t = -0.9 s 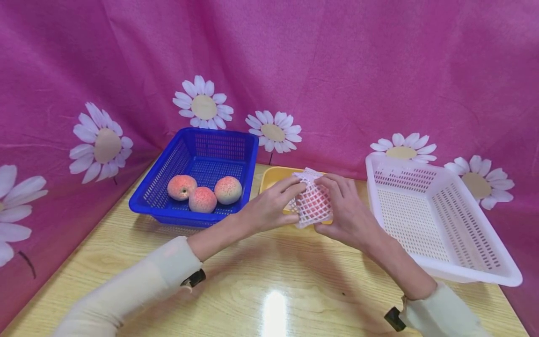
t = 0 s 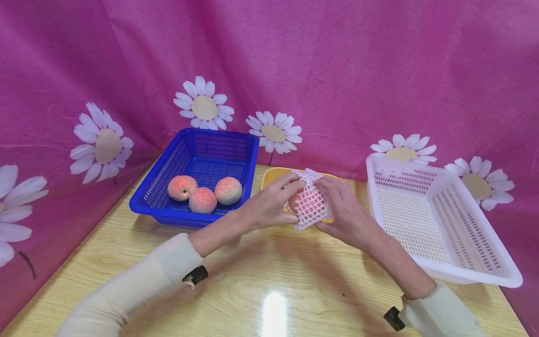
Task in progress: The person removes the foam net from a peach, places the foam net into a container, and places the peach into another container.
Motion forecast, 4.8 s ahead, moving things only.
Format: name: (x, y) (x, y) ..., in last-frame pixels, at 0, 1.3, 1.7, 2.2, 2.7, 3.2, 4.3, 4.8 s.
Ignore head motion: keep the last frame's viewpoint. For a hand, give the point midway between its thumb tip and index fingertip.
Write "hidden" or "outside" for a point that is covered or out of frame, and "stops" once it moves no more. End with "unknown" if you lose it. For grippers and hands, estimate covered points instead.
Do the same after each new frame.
pink peach: (307, 201) (289, 194) (286, 191) (282, 189) (280, 189) (277, 189) (261, 185) (246, 179)
left hand: (305, 202) (295, 195) (290, 194) (287, 191) (284, 190) (282, 190) (266, 187) (253, 181)
right hand: (318, 202) (323, 190) (331, 182) (329, 186) (323, 194) (315, 197) (314, 199) (310, 193)

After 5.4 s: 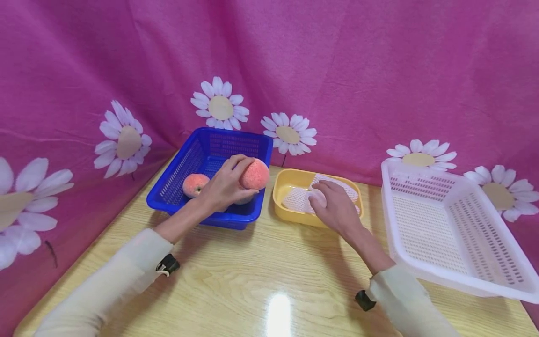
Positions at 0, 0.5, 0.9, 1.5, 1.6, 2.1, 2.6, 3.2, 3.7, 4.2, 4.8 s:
pink peach: (254, 175) (247, 171) (242, 171) (239, 170) (238, 171) (239, 170) (237, 169) (229, 168) (226, 169) (225, 170) (223, 174)
white foam net: (318, 198) (334, 204) stops
left hand: (260, 176) (253, 173) (248, 171) (246, 172) (245, 172) (245, 171) (243, 169) (236, 168) (233, 167) stops
right hand: (313, 191) (292, 193) (277, 197) (259, 203) (257, 205) (251, 210) stops

